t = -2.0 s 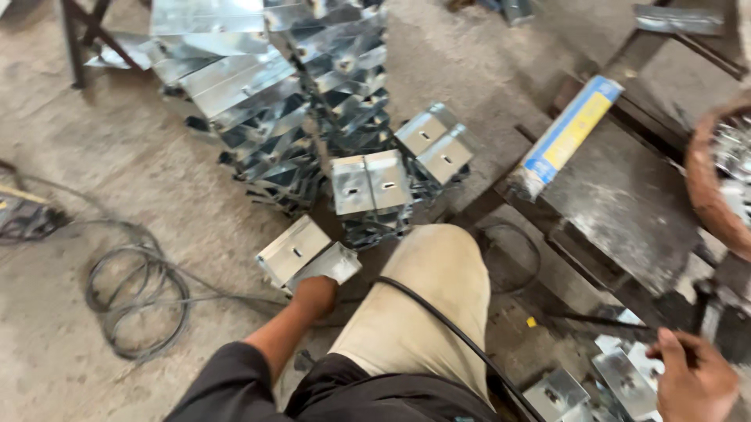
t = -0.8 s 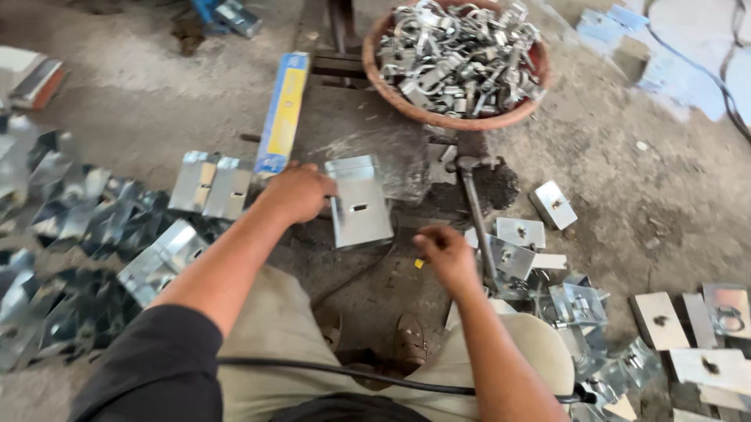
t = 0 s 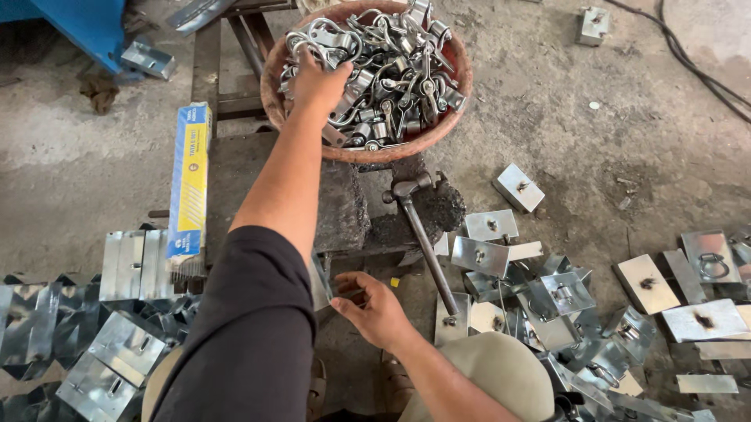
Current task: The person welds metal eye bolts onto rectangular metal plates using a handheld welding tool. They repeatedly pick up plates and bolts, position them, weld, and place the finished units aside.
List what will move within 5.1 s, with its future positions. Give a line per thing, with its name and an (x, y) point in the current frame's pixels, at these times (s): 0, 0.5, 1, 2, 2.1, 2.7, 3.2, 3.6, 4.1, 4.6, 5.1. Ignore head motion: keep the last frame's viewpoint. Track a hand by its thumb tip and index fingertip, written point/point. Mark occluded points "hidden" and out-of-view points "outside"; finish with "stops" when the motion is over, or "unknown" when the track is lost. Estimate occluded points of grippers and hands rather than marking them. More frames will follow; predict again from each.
slotted rectangular metal plate: (319, 279) (319, 279) (319, 279) (275, 267) (275, 268) (295, 263) (303, 253) (281, 275) (259, 210) (265, 206) (265, 206)
metal eye bolt with ring: hidden hidden (370, 91) (270, 240) (274, 241) (290, 236) (298, 233) (280, 251) (261, 198) (273, 195) (269, 194)
ball-peen hammer: (420, 237) (420, 237) (420, 237) (396, 229) (385, 235) (293, 297) (314, 301) (377, 252) (402, 226) (399, 233) (399, 233)
left hand: (349, 68)/(305, 48) (377, 94)/(340, 55) (384, 92)/(356, 98) (267, 218)/(264, 212) (270, 219)/(264, 211) (288, 219)/(286, 216) (288, 217)/(282, 208) (269, 237)/(258, 223) (287, 269)/(276, 251) (275, 193)/(270, 188) (266, 189)/(259, 184)
right hand: (333, 302)/(336, 281) (338, 302)/(342, 282) (341, 288)/(343, 272) (408, 262)/(424, 250) (402, 275)/(413, 265) (336, 320)/(354, 298) (363, 318)/(373, 306) (418, 275)/(434, 261) (430, 251)/(436, 228) (575, 347)/(618, 349) (623, 352)/(626, 339)

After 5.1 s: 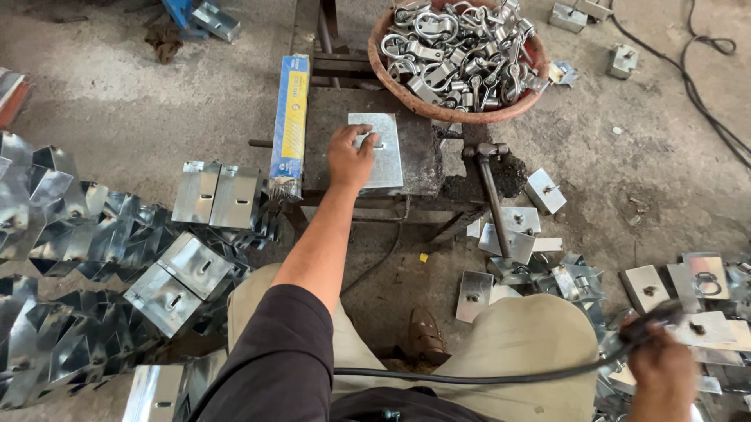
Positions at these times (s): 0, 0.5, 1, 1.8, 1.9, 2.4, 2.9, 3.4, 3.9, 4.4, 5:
metal eye bolt with ring: (375, 142) (374, 142) (374, 144) hidden hidden hidden (374, 144) (372, 144) (369, 145) (367, 146) (393, 136)
black welding electrode holder with cable: (649, 325) (525, 244) (474, 236) (468, 237) (467, 237) (467, 239) (468, 237) (463, 234) (466, 231) (499, 235) (516, 243)
left hand: (374, 137)/(368, 132) (368, 137)/(367, 133) (371, 137)/(366, 134) (367, 135)/(367, 132) (366, 135)/(367, 131) (366, 136)/(366, 132) (368, 135)/(365, 130) (368, 135)/(362, 135) (361, 132)/(359, 127) (388, 187)/(333, 166) (334, 178)/(373, 164)
right hand: (654, 320)/(656, 311) (536, 233)/(535, 218) (440, 247)/(477, 225) (436, 251)/(469, 232) (435, 253)/(469, 236) (431, 252)/(466, 233) (434, 249)/(469, 224) (431, 249)/(463, 234) (433, 247)/(462, 230) (507, 229)/(501, 217) (535, 233)/(518, 229)

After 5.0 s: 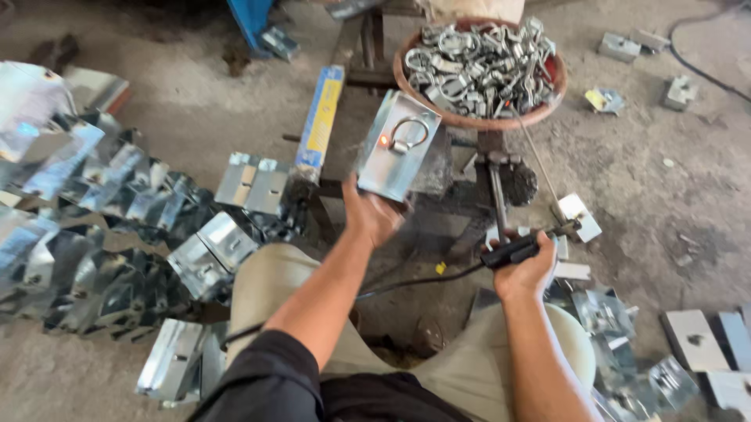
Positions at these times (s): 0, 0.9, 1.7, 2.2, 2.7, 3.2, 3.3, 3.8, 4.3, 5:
slotted rectangular metal plate: (399, 145) (410, 148) (414, 166) stops
metal eye bolt with ring: (406, 136) (426, 142) (415, 162) (417, 162) hidden hidden hidden hidden (419, 157) (419, 157)
black welding electrode holder with cable: (524, 246) (526, 247) (504, 243) (500, 235) (500, 234) (501, 231) (501, 231) (499, 231) (510, 232) (408, 249)
left hand: (351, 169)/(387, 160) (382, 177)/(386, 167) (372, 197)/(375, 142) (371, 193)/(377, 139) (373, 191)/(379, 135) (373, 189)/(379, 135) (374, 190)/(380, 134) (374, 189)/(379, 135) (409, 223)/(401, 200) (443, 295)/(450, 286)
right hand: (543, 237)/(528, 233) (545, 236)/(528, 238) (481, 246)/(501, 233) (473, 242)/(493, 228) (473, 244)/(494, 233) (474, 243)/(494, 234) (474, 243)/(494, 235) (474, 242)/(493, 231) (500, 236)/(515, 225) (409, 262)/(418, 233)

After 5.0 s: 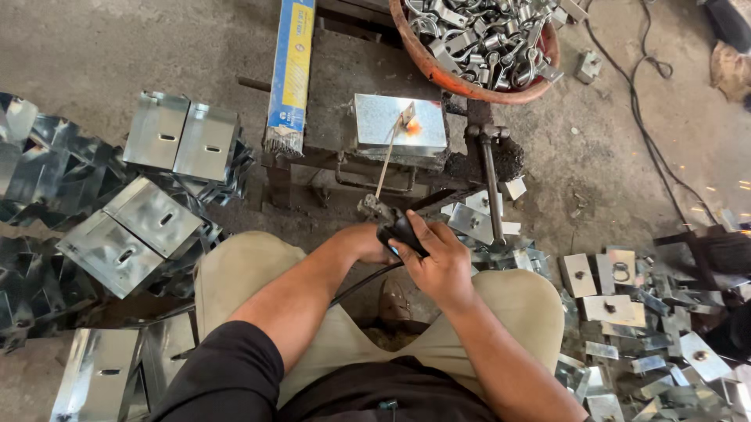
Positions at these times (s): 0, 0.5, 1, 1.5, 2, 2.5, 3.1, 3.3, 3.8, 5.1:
slotted rectangular metal plate: (400, 124) (400, 124) (400, 124) (400, 124) (400, 124) (400, 124) (384, 115) (386, 109) (433, 130) hidden
metal eye bolt with ring: (407, 118) (407, 118) (407, 118) (407, 118) (407, 118) (407, 118) (387, 110) (393, 107) hidden hidden
black welding electrode holder with cable: (394, 229) (392, 220) (395, 218) (398, 218) (400, 220) (563, 233) (540, 337) (530, 350) (536, 359) hidden
left hand: (390, 261)/(396, 251) (400, 259)/(405, 245) (401, 260)/(399, 248) (400, 262)/(392, 243) (395, 262)/(387, 246) (370, 312)/(374, 276) (347, 151)/(335, 65) (359, 140)/(358, 89) (409, 168)/(442, 128) (237, 202)/(227, 183)
right hand: (394, 242)/(409, 211) (390, 235)/(406, 201) (395, 234)/(407, 200) (399, 233)/(411, 199) (399, 234)/(413, 202) (608, 234)/(560, 215) (545, 333)/(528, 327) (544, 346)/(532, 358) (543, 362)/(532, 369) (570, 274)/(561, 277)

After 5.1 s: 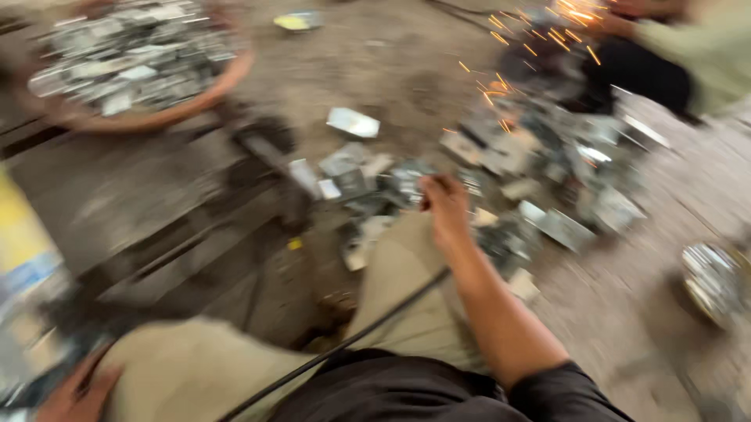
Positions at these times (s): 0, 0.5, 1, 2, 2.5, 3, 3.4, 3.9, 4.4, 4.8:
ball-peen hammer: (270, 158) (270, 158) (270, 158) (270, 158) (270, 158) (270, 158) (270, 158) (270, 158) (300, 149) (266, 129)
slotted rectangular metal plate: outside outside outside (159, 240) (187, 217) (187, 217) (187, 217) (187, 217) (181, 225) (188, 219)
metal eye bolt with ring: hidden hidden hidden hidden hidden hidden (242, 48) (170, 174) (170, 204) (177, 198)
left hand: (130, 355)/(115, 344) outside outside (186, 224)/(178, 233) (208, 142)/(195, 152) (250, 59)/(229, 37) (262, 61)/(232, 62) (143, 156)/(154, 162) (153, 180)/(146, 175) (160, 176)/(153, 170)
right hand: (426, 179)/(424, 187) (318, 165)/(323, 169) (328, 158)/(330, 162) (284, 190)/(286, 194) (276, 211)/(279, 210) (278, 211)/(279, 214) (282, 203)/(282, 207) (296, 179)/(298, 176) (325, 180)/(326, 161) (308, 166)/(309, 173)

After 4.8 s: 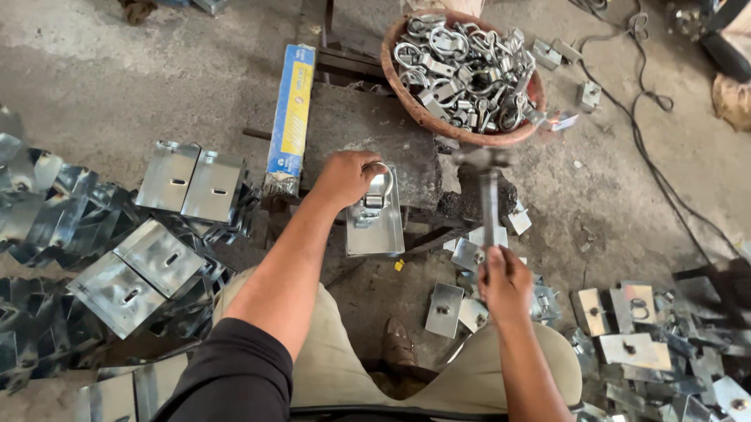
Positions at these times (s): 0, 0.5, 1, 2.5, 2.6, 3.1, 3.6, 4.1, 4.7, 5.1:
ball-peen hammer: (489, 199) (415, 239) (610, 342) (474, 215) stops
black welding electrode holder with cable: hidden hidden hidden hidden hidden (595, 358) (506, 256) (460, 251) stops
slotted rectangular metal plate: (374, 212) (376, 213) (383, 208) (371, 160) stops
metal eye bolt with ring: (377, 189) (382, 183) (380, 191) (365, 155) (367, 153) (374, 152) (370, 151) (368, 153) (360, 152) hidden
left hand: (383, 167)/(380, 158) (388, 171)/(384, 164) (374, 172)/(368, 158) (367, 152)/(365, 146) (369, 152)/(367, 147) (367, 146)/(368, 138) (361, 146)/(365, 141) (361, 146)/(362, 142) (358, 145)/(361, 141) (353, 146)/(358, 139)
right hand: (495, 251)/(484, 253) (445, 279)/(445, 283) (513, 317)/(493, 291) (554, 304)/(570, 297) (558, 340)/(574, 341) (593, 350)/(593, 343) (502, 255)/(509, 250) (430, 263)/(455, 245) (427, 261)/(449, 247) (426, 262)/(449, 250)

